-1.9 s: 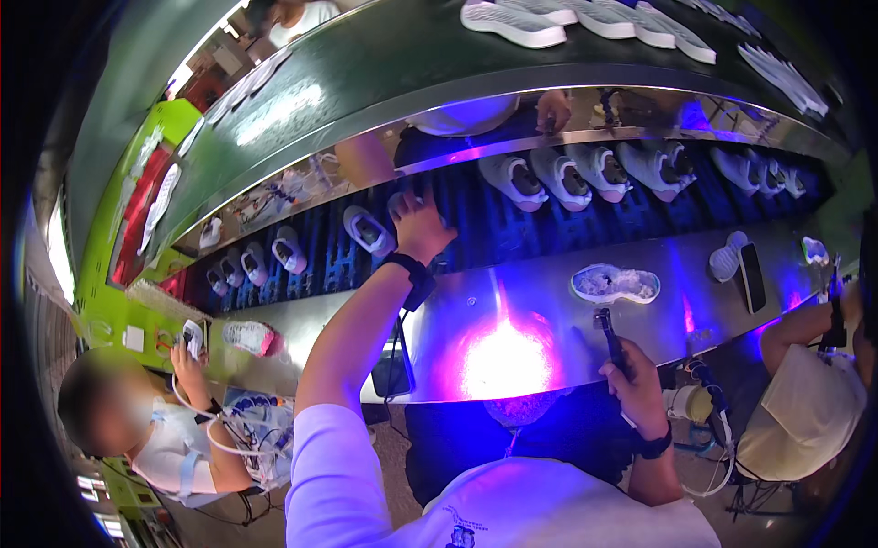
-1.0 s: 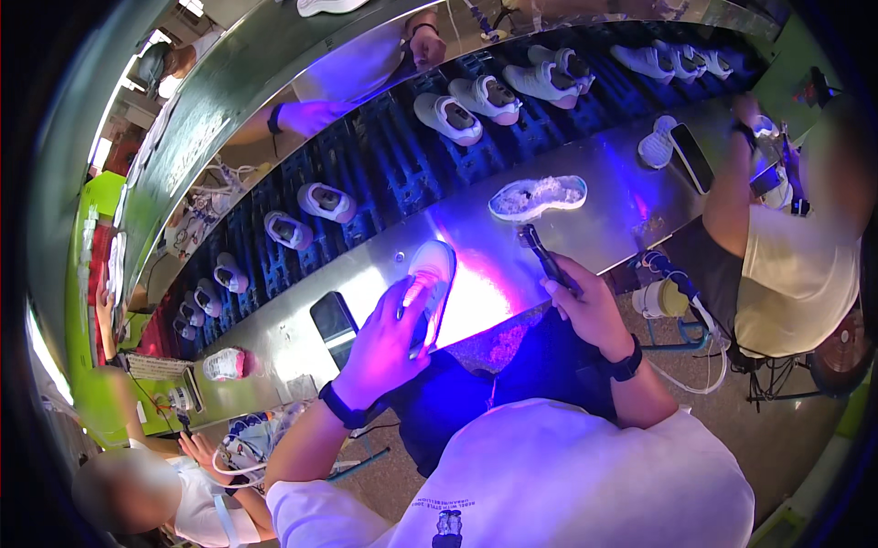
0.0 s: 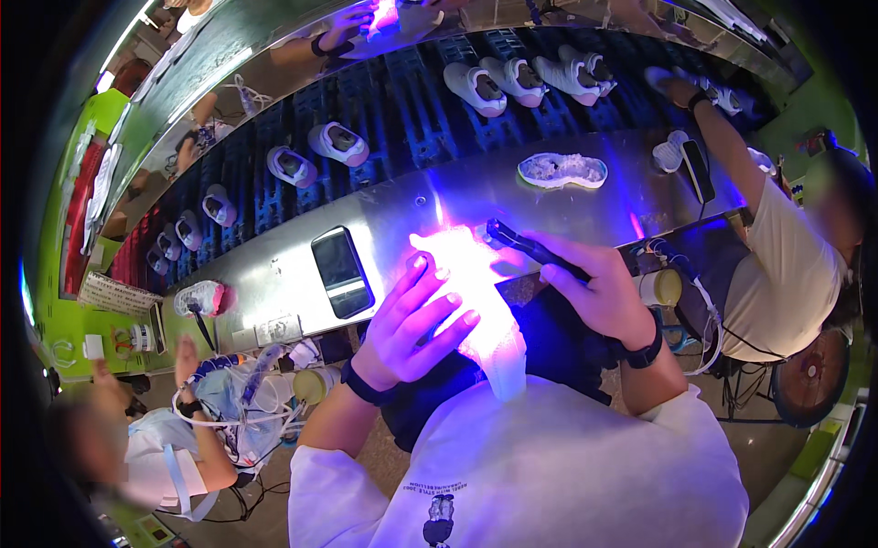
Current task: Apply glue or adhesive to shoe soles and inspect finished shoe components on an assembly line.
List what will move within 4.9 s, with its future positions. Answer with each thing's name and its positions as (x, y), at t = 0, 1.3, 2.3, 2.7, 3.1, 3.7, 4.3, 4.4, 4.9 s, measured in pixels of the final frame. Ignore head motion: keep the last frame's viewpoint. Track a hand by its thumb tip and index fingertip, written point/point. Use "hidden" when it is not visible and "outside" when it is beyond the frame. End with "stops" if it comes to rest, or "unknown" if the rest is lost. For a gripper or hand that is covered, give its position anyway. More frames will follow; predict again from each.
black-handled brush: (532, 248) (560, 290) (562, 278) (562, 269) (545, 251) (553, 231) (549, 247) (545, 251) (548, 271)
white shoe on last: (473, 301) (488, 289) (481, 277) (480, 285) (484, 284) (493, 276) (491, 270) (489, 272) (486, 266)
left hand: (455, 322)/(473, 312) (448, 296)/(480, 274) (456, 304)/(463, 248) (485, 329)/(474, 263) (496, 334)/(470, 262) (503, 316)/(480, 263) (499, 299)/(490, 266) (493, 294)/(489, 270) (484, 283)/(477, 260)
right hand: (548, 275)/(528, 231) (568, 313)/(550, 276) (581, 298)/(563, 263) (568, 292)/(552, 258) (553, 274)/(540, 237) (558, 256)/(542, 224) (555, 268)/(539, 237) (552, 271)/(536, 240) (564, 292)/(543, 262)

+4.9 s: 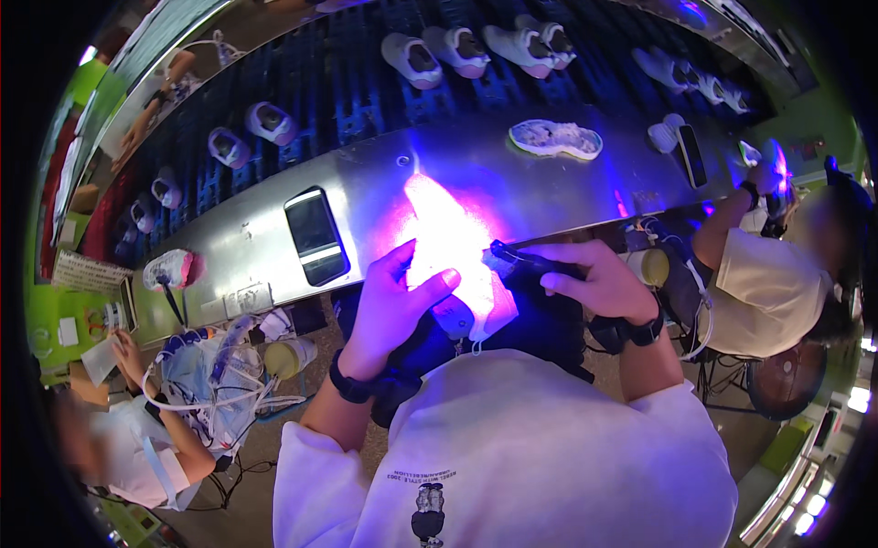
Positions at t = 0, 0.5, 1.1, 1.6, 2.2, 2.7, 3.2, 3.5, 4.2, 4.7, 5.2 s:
black-handled brush: (530, 262) (558, 260) (551, 234) (515, 235) (517, 232) (559, 209) (565, 199) (558, 196) (566, 193) (571, 200) (586, 189)
white shoe on last: (456, 258) (459, 235) (460, 247) (449, 257) (455, 213) (402, 136) (304, 110) (284, 111) stops
white shoe on last: (412, 60) (412, 60) (412, 60) (412, 60) (412, 60) (412, 60) (412, 60) (395, 41) (333, 95) stops
white shoe on last: (457, 49) (457, 49) (457, 49) (457, 49) (457, 49) (457, 49) (457, 49) (457, 49) (490, 0) (534, 87) (492, 166)
left hand: (452, 276)/(446, 244) (443, 230)/(441, 217) (414, 239)/(447, 241) (437, 263)/(481, 275) (452, 254)/(431, 196) (383, 137)/(379, 137) (302, 96)/(285, 103) (398, 91)/(380, 51) (427, 87)/(410, 34) (440, 190)/(447, 131) (470, 210)/(436, 168)
right hand: (546, 287)/(523, 250) (569, 285)/(554, 247) (576, 254)/(552, 215) (539, 252)/(520, 218) (520, 251)/(513, 219) (560, 235)/(556, 209) (562, 227)/(560, 201) (558, 221)/(555, 196) (564, 218)/(564, 194) (567, 221)/(568, 197) (582, 217)/(584, 182)

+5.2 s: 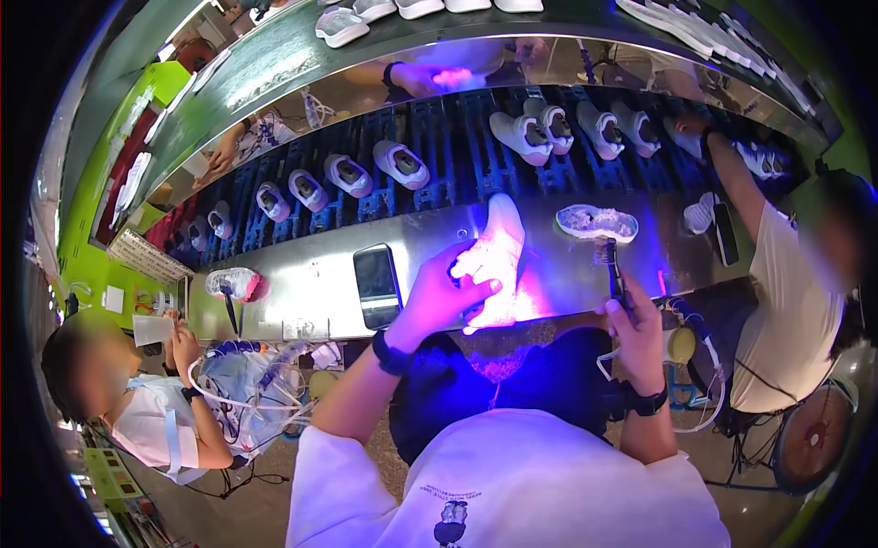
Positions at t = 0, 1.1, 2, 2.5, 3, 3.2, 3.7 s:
black-handled brush: (613, 274) (578, 322) (579, 338) (582, 327) (586, 304) (582, 296) (571, 304)
white shoe on last: (491, 263) (526, 301) (516, 316) (516, 301) (509, 294) (513, 301) (498, 317)
left hand: (500, 291)/(476, 249) (493, 322)/(514, 308) (476, 332)/(502, 295) (475, 324)/(495, 278) (501, 340)/(506, 284) (514, 354)/(507, 291) (510, 357)/(499, 307)
right hand: (607, 302)/(613, 266) (584, 340)/(571, 310) (583, 361)/(571, 327) (589, 350)/(583, 313) (591, 326)/(581, 293) (587, 318)/(575, 287) (580, 325)/(566, 292)

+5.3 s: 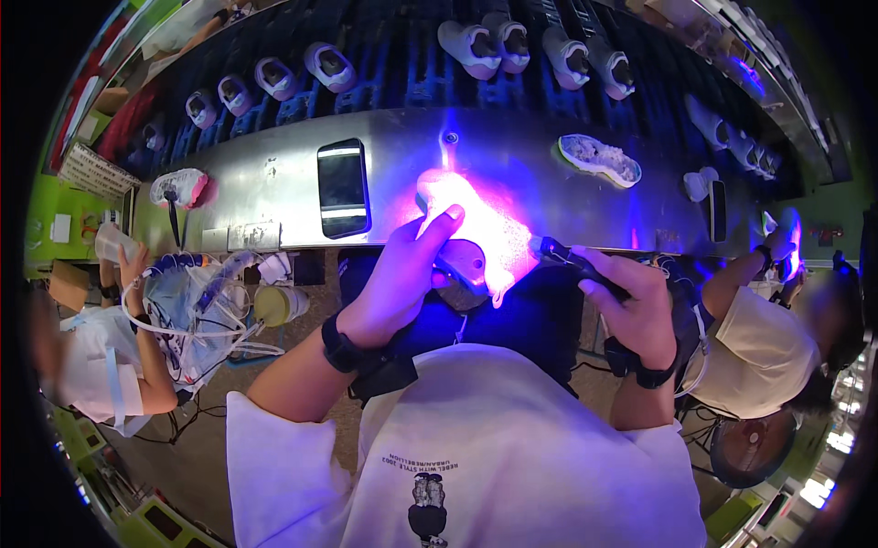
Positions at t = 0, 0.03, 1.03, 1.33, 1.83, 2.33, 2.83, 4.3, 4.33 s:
black-handled brush: (576, 263) (578, 263) (565, 256) (546, 213) (583, 187) (586, 189) (589, 190) (631, 208) (633, 210)
white shoe on last: (476, 236) (474, 237) (481, 242) (494, 216) (445, 165) (372, 70) (373, 47) stops
white shoe on last: (469, 48) (469, 48) (469, 48) (469, 48) (469, 48) (469, 48) (468, 43) (441, 40) (441, 40)
white shoe on last: (508, 41) (508, 41) (508, 41) (508, 41) (508, 41) (508, 41) (508, 41) (533, 161) (540, 160)
left hand: (454, 203)/(468, 216) (452, 208)/(468, 222) (450, 228)/(508, 258) (479, 233)/(481, 193) (413, 151)/(419, 142) (375, 52)/(347, 58) (455, 74)/(445, 33) (530, 181)/(503, 132) (532, 188)/(508, 135)
right hand: (583, 289)/(578, 247) (586, 287)/(579, 245) (559, 267)/(554, 233) (548, 240)/(551, 202) (577, 218)/(576, 195) (580, 210)/(584, 188) (583, 210)/(587, 189) (620, 230)/(627, 202) (622, 232)/(630, 204)

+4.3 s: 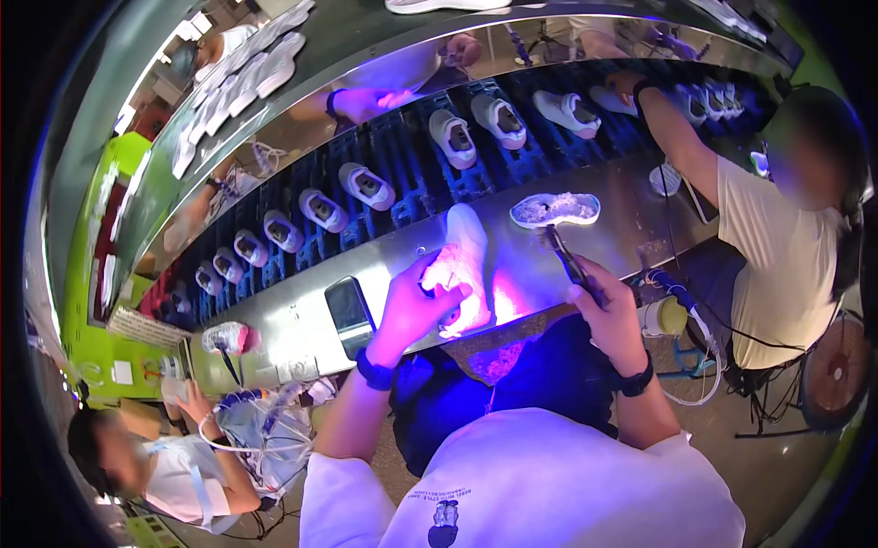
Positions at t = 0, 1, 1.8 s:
black-handled brush: (571, 264) (545, 319) (563, 323)
white shoe on last: (462, 269) (471, 335) (480, 329)
left hand: (469, 292)/(439, 252) (461, 349)/(478, 334) (453, 338)/(478, 308)
right hand: (567, 291)/(567, 260) (554, 336)/(543, 307) (569, 346)/(555, 320)

